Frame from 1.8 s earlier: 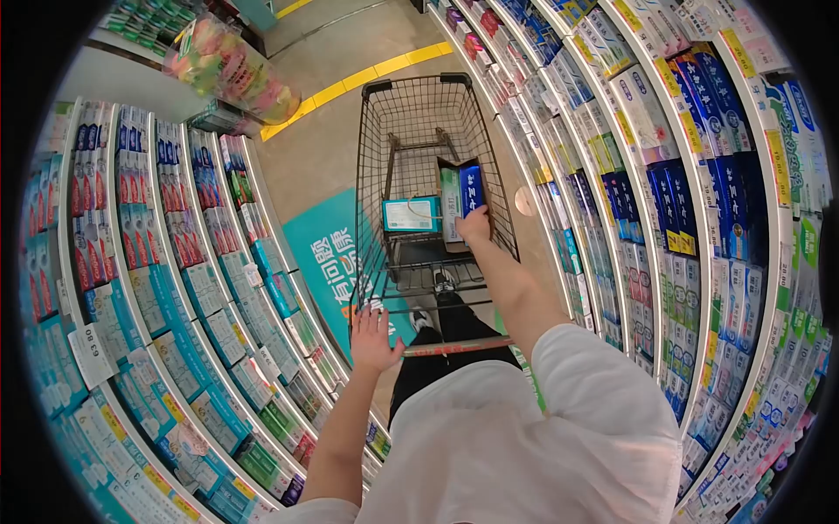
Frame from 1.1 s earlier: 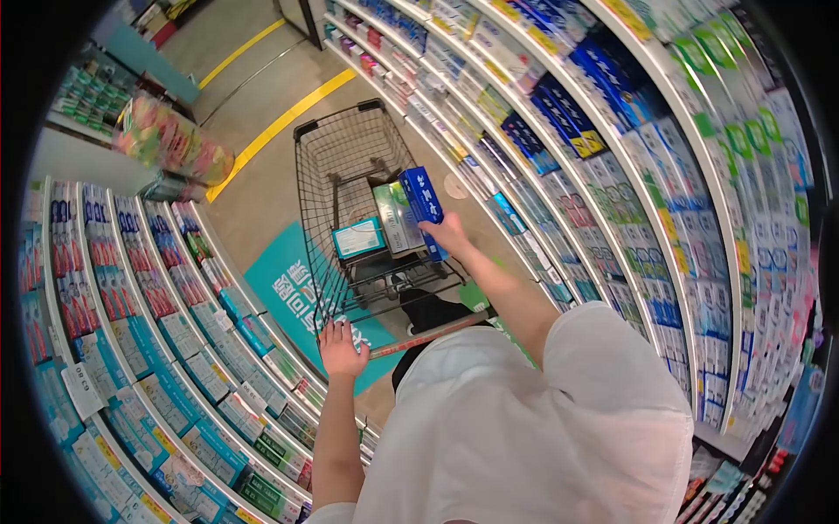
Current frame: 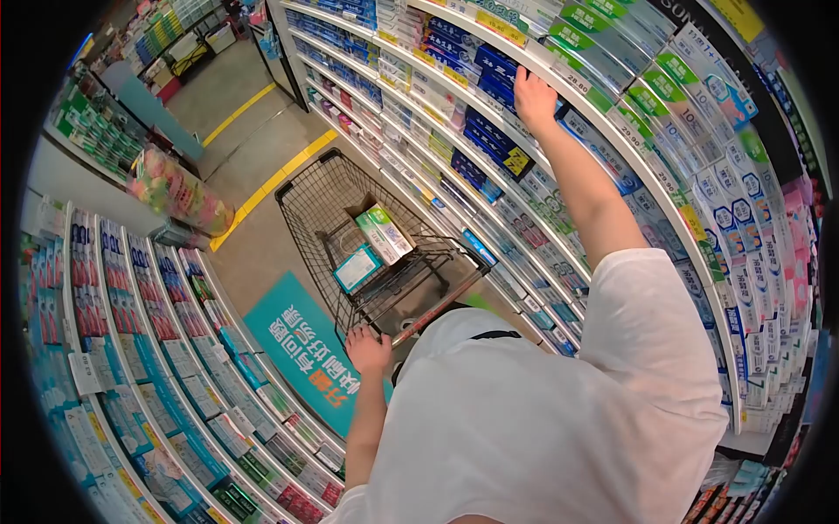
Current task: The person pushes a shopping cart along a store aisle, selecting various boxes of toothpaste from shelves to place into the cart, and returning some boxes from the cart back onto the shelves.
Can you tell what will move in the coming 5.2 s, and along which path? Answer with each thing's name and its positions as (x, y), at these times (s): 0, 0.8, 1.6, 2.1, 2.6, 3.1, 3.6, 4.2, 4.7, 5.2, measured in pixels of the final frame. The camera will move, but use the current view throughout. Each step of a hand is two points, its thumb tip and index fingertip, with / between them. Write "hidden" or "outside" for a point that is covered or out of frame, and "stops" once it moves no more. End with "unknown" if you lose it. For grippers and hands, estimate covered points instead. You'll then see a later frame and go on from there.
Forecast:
black wire shopping cart: (367, 238) (364, 239) (343, 256) (337, 286) (317, 313) (295, 314) (264, 291) (233, 272) (220, 268) (223, 266)
teal and white toothpaste multipack: (358, 269) (358, 269) (358, 269) (358, 269) (358, 269) (358, 269) (358, 269) (358, 269) (227, 284) (236, 288)
left hand: (383, 335)/(363, 324) (382, 330)/(362, 320) (379, 342)/(358, 334) (372, 376)/(350, 363) (360, 399)/(340, 388) (339, 398)/(322, 389) (301, 375)/(285, 365) (259, 350)/(247, 342) (220, 294)/(218, 294) (243, 273)/(239, 264)
right hand: (524, 90)/(523, 72) (523, 90)/(535, 65) (449, 309)/(447, 300) (445, 342)/(446, 334) (432, 364)/(434, 356) (407, 360)/(409, 351) (365, 337)/(368, 330) (306, 312)/(310, 306) (279, 319)/(284, 313) (265, 319)/(270, 317)

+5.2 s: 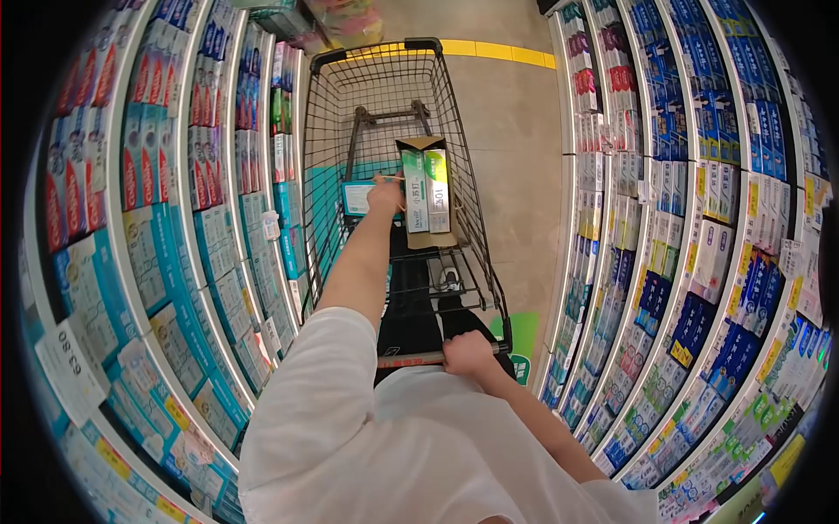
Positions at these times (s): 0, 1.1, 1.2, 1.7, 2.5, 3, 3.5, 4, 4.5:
black wire shopping cart: (393, 190) (382, 202) (378, 207) (363, 217) (376, 191) (388, 187) (412, 209) (441, 245) (481, 305)
teal and white toothpaste multipack: (367, 196) (342, 200) (314, 207) hidden hidden hidden hidden hidden hidden
left hand: (400, 198)/(398, 174) (322, 217)/(314, 189) (288, 225)/(275, 193) unknown
right hand: (453, 361)/(455, 355) (438, 362)/(444, 354) (436, 361)/(441, 351) (446, 351)/(451, 336) (478, 315)/(483, 303) (489, 311)/(494, 297) (490, 316)/(497, 305) (503, 349)/(506, 334) (511, 392)/(518, 379)

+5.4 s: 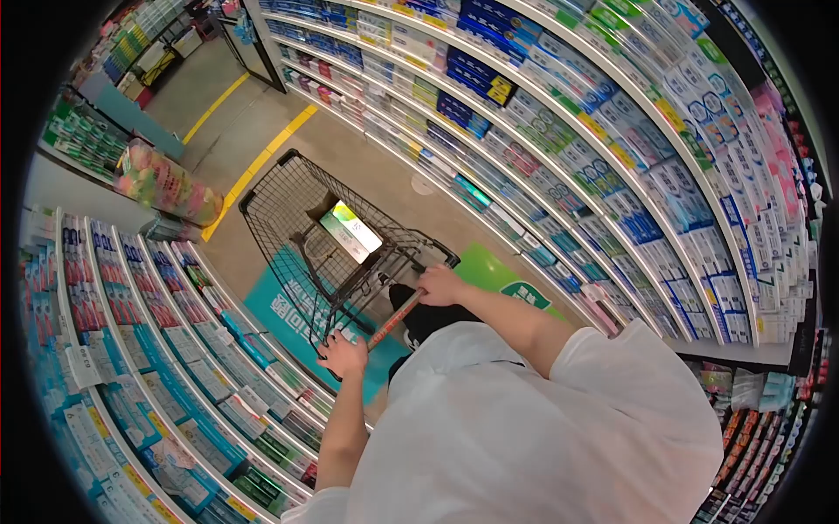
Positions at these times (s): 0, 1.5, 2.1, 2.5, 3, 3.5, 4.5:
black wire shopping cart: (334, 242) (451, 278) (479, 286) (485, 289) (484, 286) (484, 290) (508, 311)
shiny green and silver toothpaste box: (357, 227) (471, 259) (569, 154) (630, 29) (620, 31) (621, 34) hidden
left hand: (359, 340)/(335, 333) (478, 387)/(456, 374) (490, 390)/(467, 378) (494, 392)/(472, 380) (498, 389)/(475, 379) (499, 390)/(475, 380) (522, 394)/(492, 388)
right hand: (422, 299)/(423, 292) (469, 283)/(478, 275) (601, 202)/(607, 168) (664, 67)/(668, 48) (648, 66)/(654, 42) (654, 64)/(658, 40) (751, 444)/(747, 445)

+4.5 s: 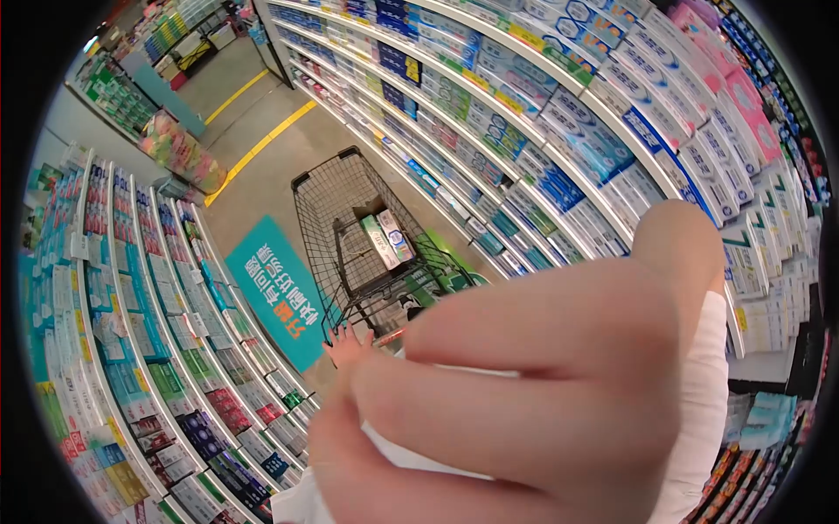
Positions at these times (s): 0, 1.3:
right hand: (437, 366)/(407, 353) outside

